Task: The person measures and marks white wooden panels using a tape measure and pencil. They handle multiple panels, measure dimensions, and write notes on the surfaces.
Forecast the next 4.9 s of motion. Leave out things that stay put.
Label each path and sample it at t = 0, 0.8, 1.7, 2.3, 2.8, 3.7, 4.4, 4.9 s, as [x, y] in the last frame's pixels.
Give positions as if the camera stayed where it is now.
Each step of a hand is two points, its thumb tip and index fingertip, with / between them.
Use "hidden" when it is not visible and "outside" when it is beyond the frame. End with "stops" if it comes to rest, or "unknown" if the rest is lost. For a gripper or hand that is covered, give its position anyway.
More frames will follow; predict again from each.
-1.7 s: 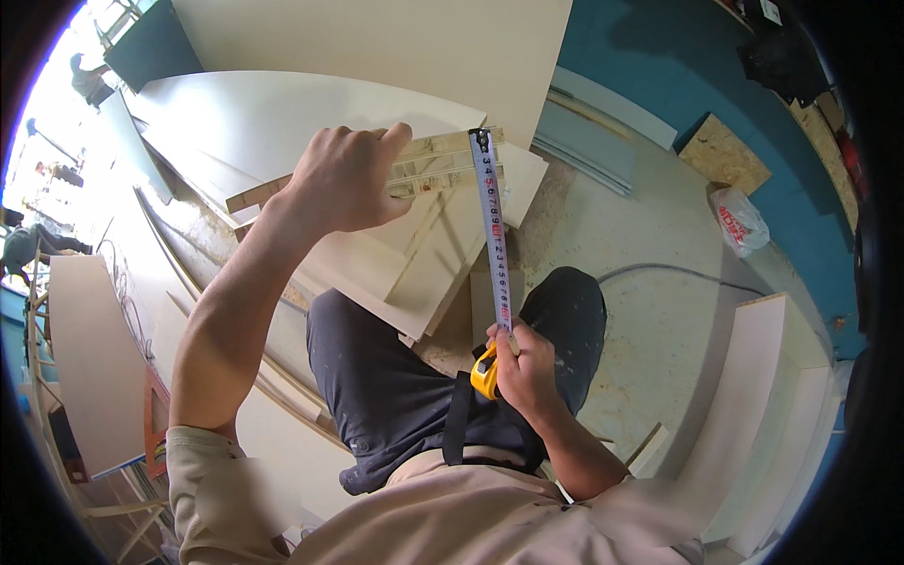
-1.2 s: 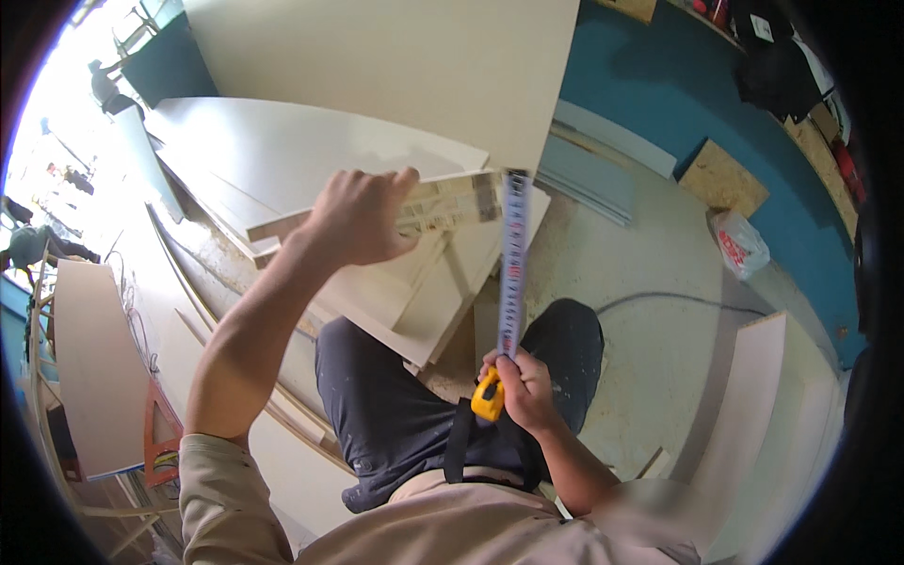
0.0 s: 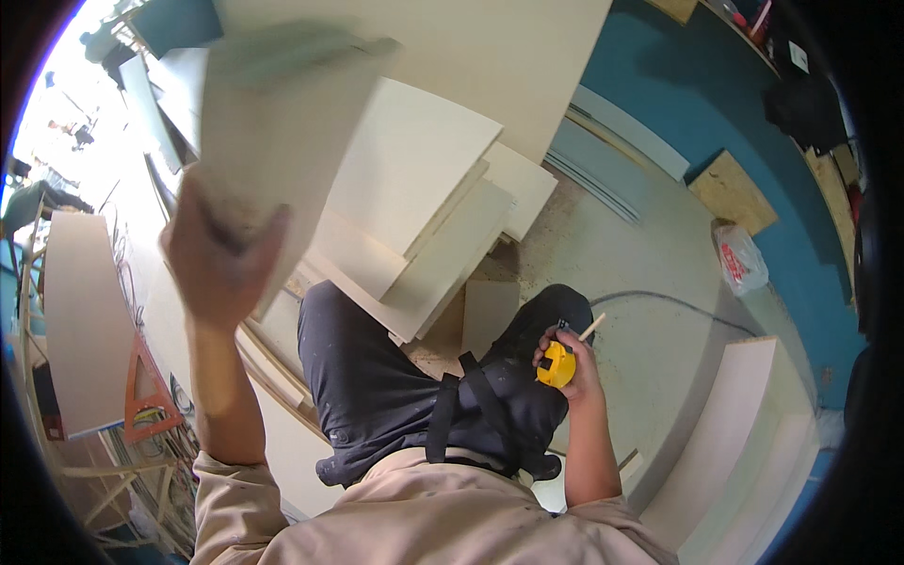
yellow tape measure: [557, 364] [555, 359] [649, 297] [629, 379] [455, 392] hidden [472, 377] [480, 375]
wooden pencil: [589, 331] [586, 305] [682, 265] [669, 359] [548, 229] [515, 149] [486, 156] [412, 138]
white rectangular wooden panel: [275, 162] [393, 250] [390, 208] [390, 208] [390, 208] [392, 201] [374, 198] [352, 197]
small white panel offcut: hidden hidden [577, 249] [619, 317] [619, 317] [619, 317] hidden hidden
small white panel offcut: hidden [393, 197] [580, 204] [684, 311] [688, 304] stops
left hand: [277, 209]/[242, 165] [373, 247]/[359, 203] [487, 262]/[473, 226] [489, 400]/[492, 390] [477, 396]/[470, 390] [505, 397]/[500, 392] [495, 387]/[493, 383] [504, 388]/[503, 379]
right hand: [562, 332]/[551, 335] [561, 306]/[539, 313] [663, 255]/[649, 265] [654, 347]/[642, 347] [533, 226]/[529, 224] [491, 126]/[473, 142] [467, 139]/[467, 129] [371, 145]/[384, 150]

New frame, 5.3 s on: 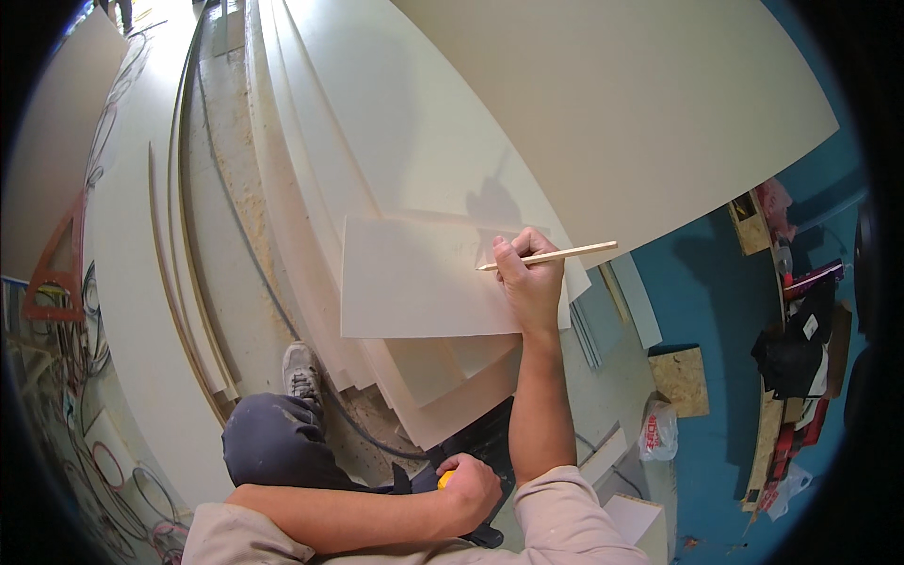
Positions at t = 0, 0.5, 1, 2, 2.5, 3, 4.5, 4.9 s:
wooden pencil: [548, 256] [546, 256] [546, 257] [560, 259] [554, 250] [562, 262] [560, 266] [537, 275]

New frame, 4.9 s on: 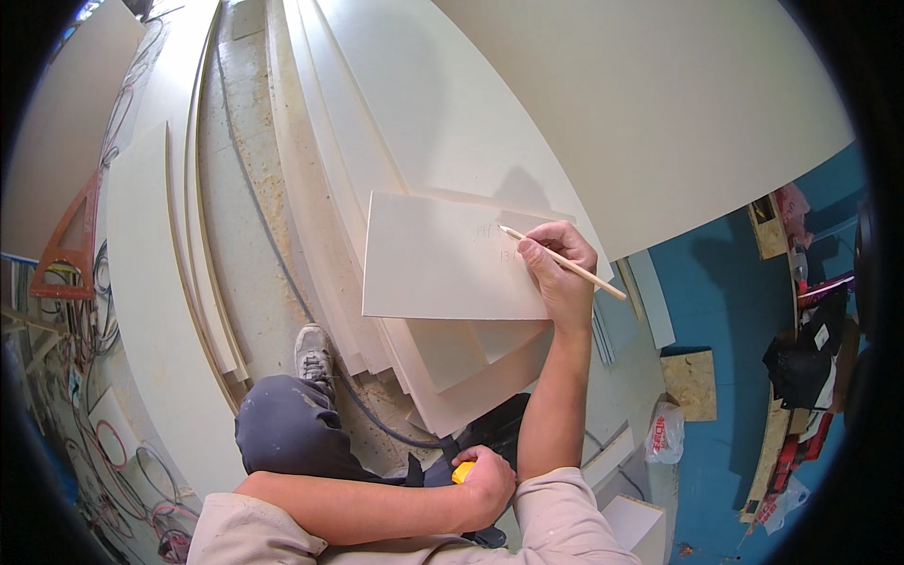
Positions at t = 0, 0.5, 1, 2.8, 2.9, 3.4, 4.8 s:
wooden pencil: [562, 261] [568, 260] [576, 271] [556, 272] [563, 273] [571, 265] [585, 281]
right hand: [524, 239]/[529, 244] [534, 234]/[545, 255] [533, 257]/[550, 271] [514, 246]/[525, 260] [520, 245]/[530, 260] [537, 229]/[542, 251] [545, 255]/[558, 278]

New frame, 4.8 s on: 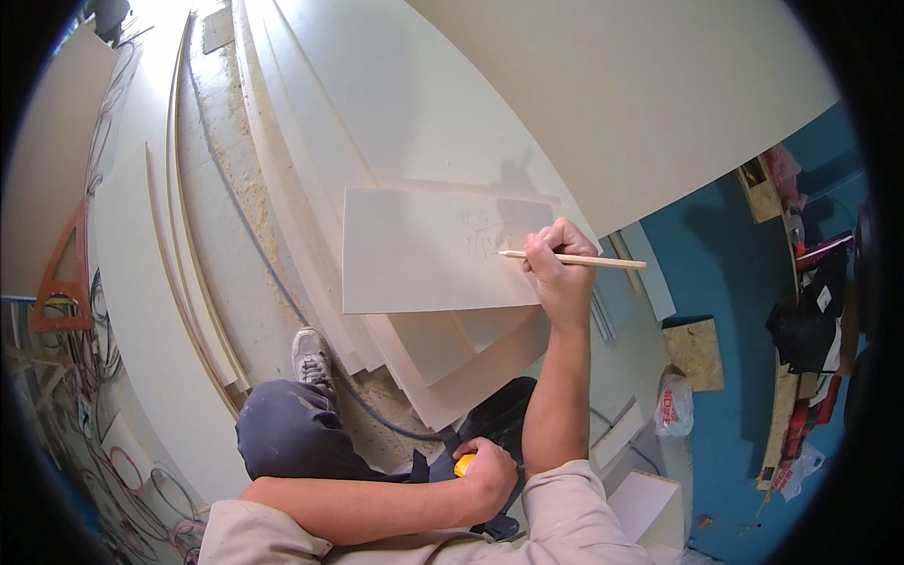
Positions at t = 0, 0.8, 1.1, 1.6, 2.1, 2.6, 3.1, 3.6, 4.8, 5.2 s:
yellow tape measure: [465, 465] [456, 463] [455, 465] [457, 467] [460, 466] [459, 465] [461, 467] [463, 466] [466, 459] [488, 453]
wooden pencil: [572, 260] [567, 270] [572, 271] [563, 237] [579, 238] [577, 291] [576, 297] [620, 304] [608, 309] [579, 377]
white rectangular wooden panel: [449, 250] [449, 250] [449, 250] [449, 250] [449, 250] [449, 250] [449, 250] [463, 253] [452, 249] [484, 251]
right hand: [528, 237]/[543, 259] [525, 245]/[538, 270] [529, 252]/[544, 274] [523, 205]/[533, 229] [540, 208]/[549, 231] [535, 262]/[547, 285] [537, 273]/[549, 291] [589, 266]/[587, 286] [599, 270]/[598, 273] [559, 329]/[576, 308]

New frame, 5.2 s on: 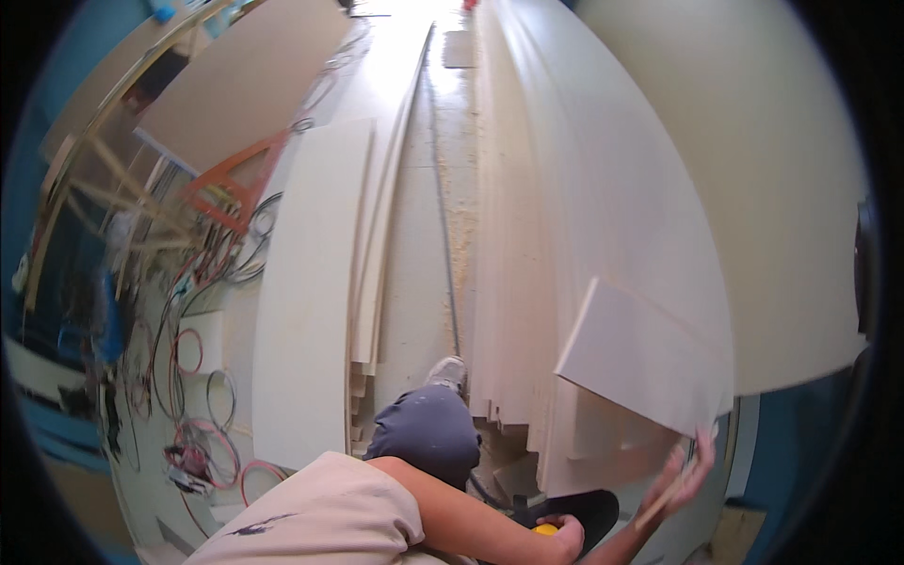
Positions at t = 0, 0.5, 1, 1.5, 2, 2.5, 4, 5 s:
yellow tape measure: [545, 531] [518, 522] [513, 523] [507, 524] [502, 525] [543, 535] [339, 489] [336, 406]
wooden pencil: [670, 490] [686, 397] outside outside [673, 469] [640, 391] [653, 406] [659, 408]
white rectangular wooden panel: [647, 360] [662, 332] [668, 308] stops
left hand: [531, 550]/[536, 542] [524, 544]/[523, 540] [514, 532]/[522, 528] [501, 526]/[500, 523] [494, 547]/[502, 539] [526, 544]/[543, 525] [320, 466]/[336, 473] [323, 380]/[337, 393]
right hand: [676, 445]/[695, 433] [668, 375]/[701, 356] outside outside/[674, 559] [679, 443]/[692, 431] [640, 382]/[639, 361] [648, 391]/[652, 376] [651, 393]/[655, 377]

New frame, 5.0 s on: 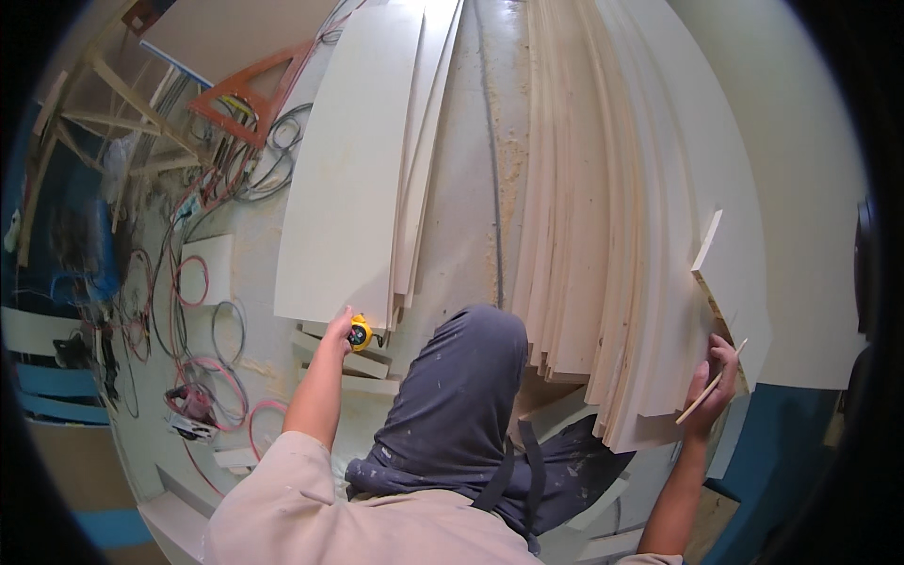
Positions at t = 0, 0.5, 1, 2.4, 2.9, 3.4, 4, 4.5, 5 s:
yellow tape measure: [357, 333] [346, 346] hidden [316, 236] [367, 246] [359, 245] [360, 286] hidden hidden
wooden pencil: [712, 381] [703, 369] [703, 372] [388, 274] [369, 255] [359, 254] [366, 293] hidden hidden
left hand: [346, 304]/[359, 319] [352, 318]/[357, 340] [339, 414]/[339, 430] [303, 221]/[318, 220] [243, 236]/[240, 227] [238, 274]/[222, 263] [257, 291]/[262, 282] [197, 401]/[200, 399] unknown
right hand: [708, 366]/[713, 352] [700, 357]/[711, 342] [702, 353]/[712, 331] [369, 250]/[381, 231] [356, 258]/[370, 234] [344, 255]/[365, 235] [344, 296]/[370, 274] [548, 476]/[557, 469] [313, 409]/[349, 379]

